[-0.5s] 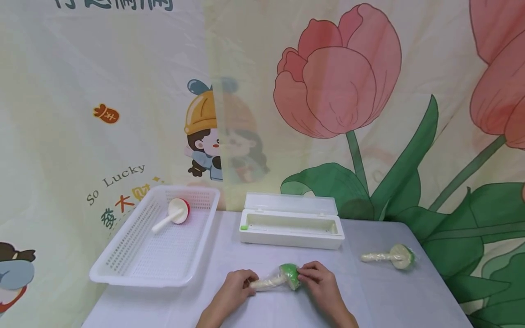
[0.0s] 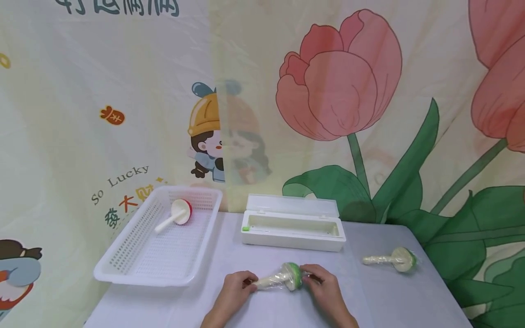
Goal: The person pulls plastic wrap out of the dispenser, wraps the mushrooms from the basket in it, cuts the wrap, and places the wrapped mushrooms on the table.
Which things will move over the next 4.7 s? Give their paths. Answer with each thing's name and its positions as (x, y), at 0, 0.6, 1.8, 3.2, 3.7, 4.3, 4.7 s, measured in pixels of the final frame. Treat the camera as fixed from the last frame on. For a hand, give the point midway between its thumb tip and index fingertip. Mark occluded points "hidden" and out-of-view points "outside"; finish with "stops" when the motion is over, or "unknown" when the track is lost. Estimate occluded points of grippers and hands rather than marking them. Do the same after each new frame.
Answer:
wrapped green-capped toy mushroom: (282, 278) (283, 281) (322, 273) (386, 282) (402, 283) (403, 283) (414, 284)
left hand: (256, 287) (254, 287) (295, 285) (352, 285) (368, 287) (363, 283) (324, 253)
right hand: (299, 276) (298, 274) (339, 268) (411, 278) (429, 278) (417, 259) (357, 239)

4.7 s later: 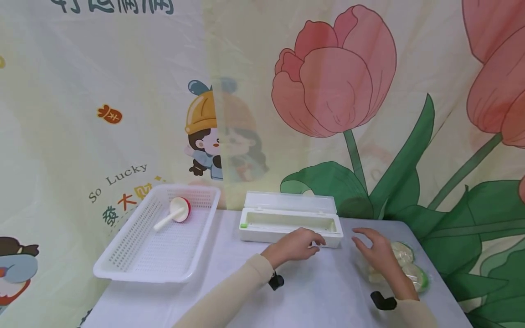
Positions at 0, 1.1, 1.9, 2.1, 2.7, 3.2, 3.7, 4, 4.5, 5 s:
left hand: (321, 249) (254, 227) (256, 227) (254, 224) (257, 216) (255, 224) (251, 222) (251, 221) stops
right hand: (354, 236) (327, 231) (329, 226) (328, 226) (329, 220) (328, 229) (329, 227) (329, 227) (327, 228) (328, 222)

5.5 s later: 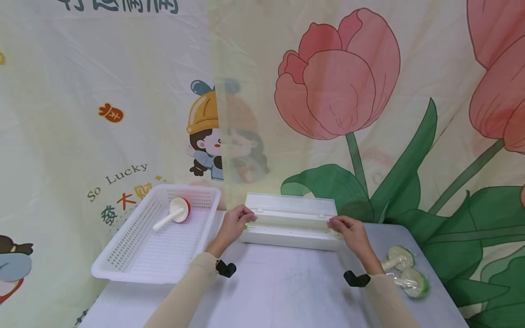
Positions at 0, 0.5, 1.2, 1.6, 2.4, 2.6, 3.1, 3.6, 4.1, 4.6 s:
clear plastic wrap sheet: (291, 224) (291, 220) (293, 215) (295, 212) (296, 210) (295, 210) (296, 209) (298, 209) (296, 235) (296, 265)
left hand: (251, 216) (251, 212) (251, 201) (251, 198) (251, 195) (251, 194) (250, 191) (249, 191) (243, 235) (246, 280)
right hand: (330, 221) (332, 218) (338, 208) (341, 205) (344, 202) (344, 201) (346, 198) (355, 198) (356, 236) (351, 281)

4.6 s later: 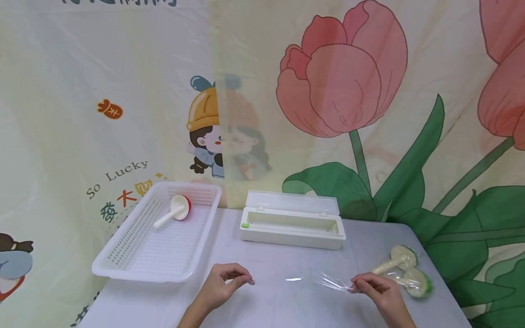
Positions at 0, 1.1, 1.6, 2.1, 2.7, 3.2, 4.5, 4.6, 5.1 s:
clear plastic wrap sheet: (297, 265) (292, 279) (292, 282) stops
left hand: (247, 280) (242, 317) (235, 322) (230, 295) (194, 226) (189, 197) (167, 199) (167, 203) (163, 217)
right hand: (353, 282) (338, 320) (346, 317) (334, 296) stops

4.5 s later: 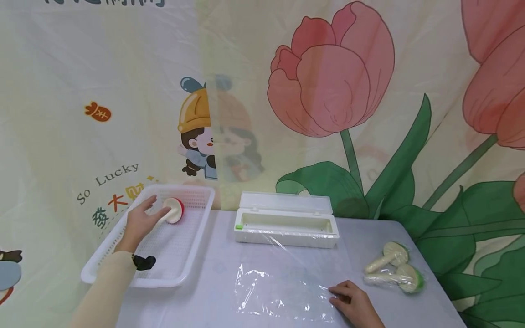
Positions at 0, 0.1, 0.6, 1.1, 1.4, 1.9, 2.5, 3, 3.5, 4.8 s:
red-capped toy mushroom: (170, 212) (170, 212) (168, 214) (170, 214) (171, 212) (189, 195) (242, 207) (268, 237) (293, 270) (294, 279)
left hand: (159, 202) (159, 206) (155, 221) (160, 227) (163, 224) (179, 209) (224, 221) (250, 249) (275, 276) (277, 284)
right hand: (328, 298) (328, 298) (327, 298) (327, 298) (328, 298) (328, 298) (328, 297) (328, 297) (328, 297) (340, 324)

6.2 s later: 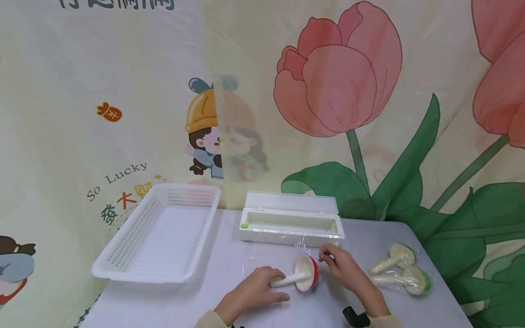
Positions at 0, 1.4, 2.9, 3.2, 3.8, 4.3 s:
left hand: (286, 291) (273, 295) (249, 293) (255, 264) (264, 256) (279, 284)
right hand: (318, 260) (300, 262) (300, 261) (299, 261) (300, 260) (327, 271)

